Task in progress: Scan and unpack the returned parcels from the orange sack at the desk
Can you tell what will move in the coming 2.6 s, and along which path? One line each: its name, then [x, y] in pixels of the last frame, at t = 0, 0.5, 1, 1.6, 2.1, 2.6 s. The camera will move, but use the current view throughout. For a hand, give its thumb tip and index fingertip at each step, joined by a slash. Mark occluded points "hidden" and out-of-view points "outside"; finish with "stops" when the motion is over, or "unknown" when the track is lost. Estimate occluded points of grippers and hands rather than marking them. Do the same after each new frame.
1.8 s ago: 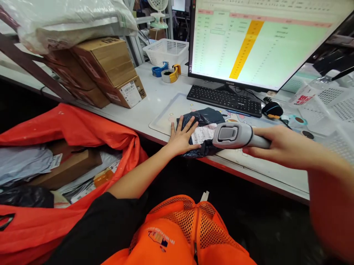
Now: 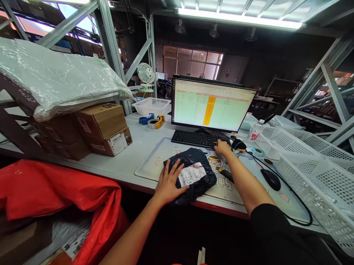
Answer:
dark plastic mailer parcel: [191, 174] [189, 168] [198, 162] [193, 165] [194, 167] [183, 162]
black and yellow utility knife: [225, 174] [229, 178] [226, 173] [244, 147] [228, 165] [234, 185]
left hand: [184, 185]/[183, 164] [185, 186]/[187, 180] [183, 150]/[184, 152] [185, 150]/[185, 154] [194, 153]/[189, 148] [177, 142]/[178, 143]
right hand: [211, 150]/[213, 146] [230, 181]/[225, 173] [221, 171]/[213, 159] [241, 150]/[240, 143] [222, 162]/[218, 154] [187, 184]/[185, 183]

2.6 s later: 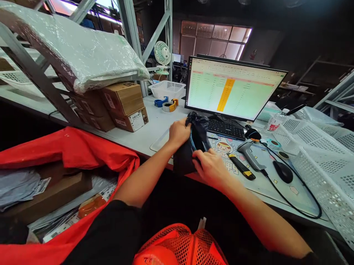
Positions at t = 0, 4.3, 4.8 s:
clear plastic bag: hidden [204, 140] [208, 148]
left hand: [189, 124]/[190, 124] [201, 148]/[201, 143] [199, 151]/[195, 145]

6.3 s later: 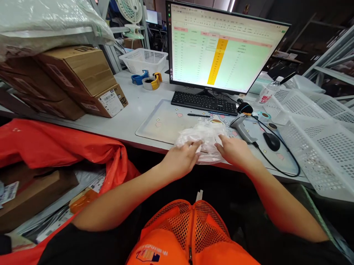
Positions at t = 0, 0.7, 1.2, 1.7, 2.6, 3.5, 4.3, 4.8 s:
clear plastic bag: [202, 140] [203, 134] [198, 141] [203, 141] hidden [181, 120] stops
white pouch printed 'beauty': hidden hidden hidden hidden [228, 120] [213, 141] [208, 139] [224, 136]
left hand: [198, 153]/[200, 144] [192, 152]/[192, 133] [187, 142]/[185, 134] [193, 153]/[192, 131] unknown
right hand: [216, 144]/[218, 138] [205, 141]/[198, 139] [198, 155]/[198, 131] [219, 143]/[210, 130] [229, 122]/[230, 119] [217, 155]/[209, 146] [204, 141]/[206, 133] [232, 127]/[224, 125]

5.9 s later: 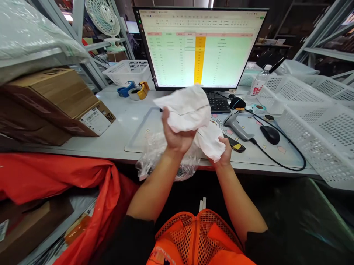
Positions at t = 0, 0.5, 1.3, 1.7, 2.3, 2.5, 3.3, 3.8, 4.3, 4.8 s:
white pouch printed 'beauty': [211, 141] [218, 123] [202, 123] [205, 106] [192, 125] [196, 124] [197, 130] [204, 124] [200, 131] [200, 141]
white pouch printed 'beauty': [186, 109] [174, 123] [172, 130] [166, 121] [166, 121] [166, 121] [166, 121] [166, 121] [174, 124] [195, 124]
left hand: [161, 105]/[176, 94] [164, 116]/[174, 116] [173, 127]/[168, 124] [190, 123]/[180, 110] [188, 121]/[189, 120] [195, 128]/[193, 121] [195, 128]/[198, 126] [181, 116]/[181, 121] [170, 120]/[167, 119] [193, 117]/[189, 120]
right hand: [219, 138]/[214, 127] [227, 118]/[220, 114] [202, 123]/[202, 120] [208, 116]/[207, 107] [198, 122]/[195, 121] [203, 116]/[199, 120] [204, 113]/[200, 122] [205, 120]/[204, 117] [202, 119]/[205, 120] [198, 127]/[196, 124]

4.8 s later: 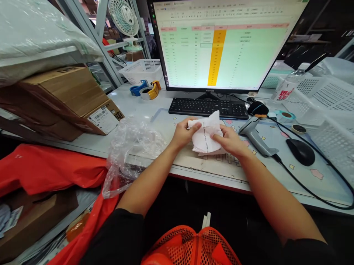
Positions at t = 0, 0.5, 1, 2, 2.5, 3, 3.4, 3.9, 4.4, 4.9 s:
white pouch printed 'beauty': [206, 133] [210, 126] [198, 130] [202, 132] [203, 134] [204, 131] [203, 131] [204, 128] [203, 133] [212, 140]
left hand: [204, 124]/[199, 125] [195, 122]/[188, 118] [200, 131]/[204, 126] [206, 135]/[204, 127] [202, 128]/[202, 123] [206, 135]/[205, 125] [206, 134]/[201, 125] [204, 136]/[203, 125] [204, 138]/[202, 126] [201, 132]/[198, 124]
right hand: [208, 136]/[207, 130] [213, 128]/[213, 124] [208, 129]/[208, 124] [210, 128]/[213, 120] [210, 129]/[214, 122] [208, 134]/[209, 128] [207, 133]/[208, 128] [210, 133]/[207, 127] [203, 139]/[204, 134] [252, 126]/[251, 129]

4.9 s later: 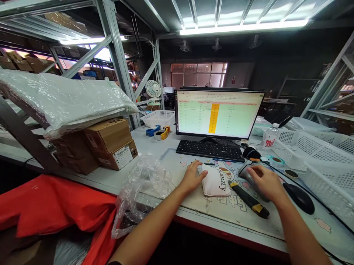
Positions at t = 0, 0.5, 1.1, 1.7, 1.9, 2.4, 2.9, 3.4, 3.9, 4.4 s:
black computer mouse: [299, 198] [291, 191] [296, 196] [297, 195] [298, 194] [294, 191] stops
left hand: [206, 172]/[203, 164] [192, 140]/[190, 140] [193, 154]/[189, 148] [193, 155]/[189, 148] [193, 155]/[189, 148] [195, 151]/[190, 146] stops
right hand: [248, 168]/[249, 171] [284, 192]/[287, 182] [291, 196]/[294, 189] [292, 196]/[292, 187] [292, 193]/[293, 185] stops

